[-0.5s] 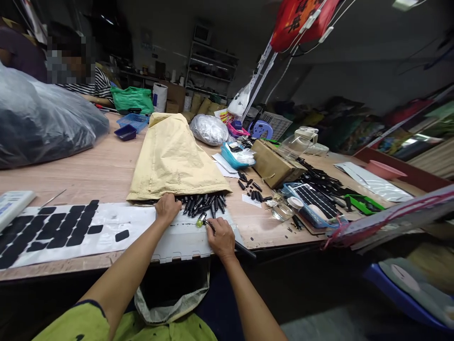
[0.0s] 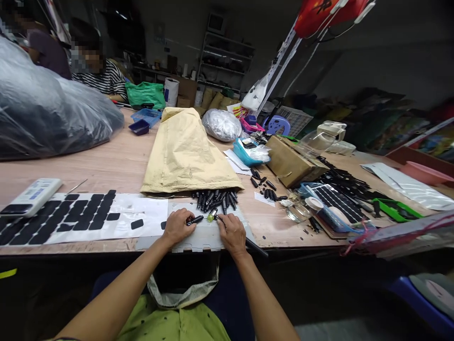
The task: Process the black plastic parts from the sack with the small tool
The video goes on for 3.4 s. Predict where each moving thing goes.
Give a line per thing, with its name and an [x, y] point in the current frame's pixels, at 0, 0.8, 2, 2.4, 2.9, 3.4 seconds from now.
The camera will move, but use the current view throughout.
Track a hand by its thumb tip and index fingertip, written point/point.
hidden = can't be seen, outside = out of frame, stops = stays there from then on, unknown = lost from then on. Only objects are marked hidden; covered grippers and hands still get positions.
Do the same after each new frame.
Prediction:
small tool with yellow-green tip: [214, 218] [203, 218] [214, 219] stops
left hand: [194, 224]/[195, 222] [193, 224]/[195, 222] [198, 244]/[196, 241] [172, 186]/[174, 178] [178, 194]/[176, 195] [193, 223]/[192, 220]
right hand: [220, 220]/[218, 216] [207, 223]/[202, 218] [220, 221]/[218, 217] stops

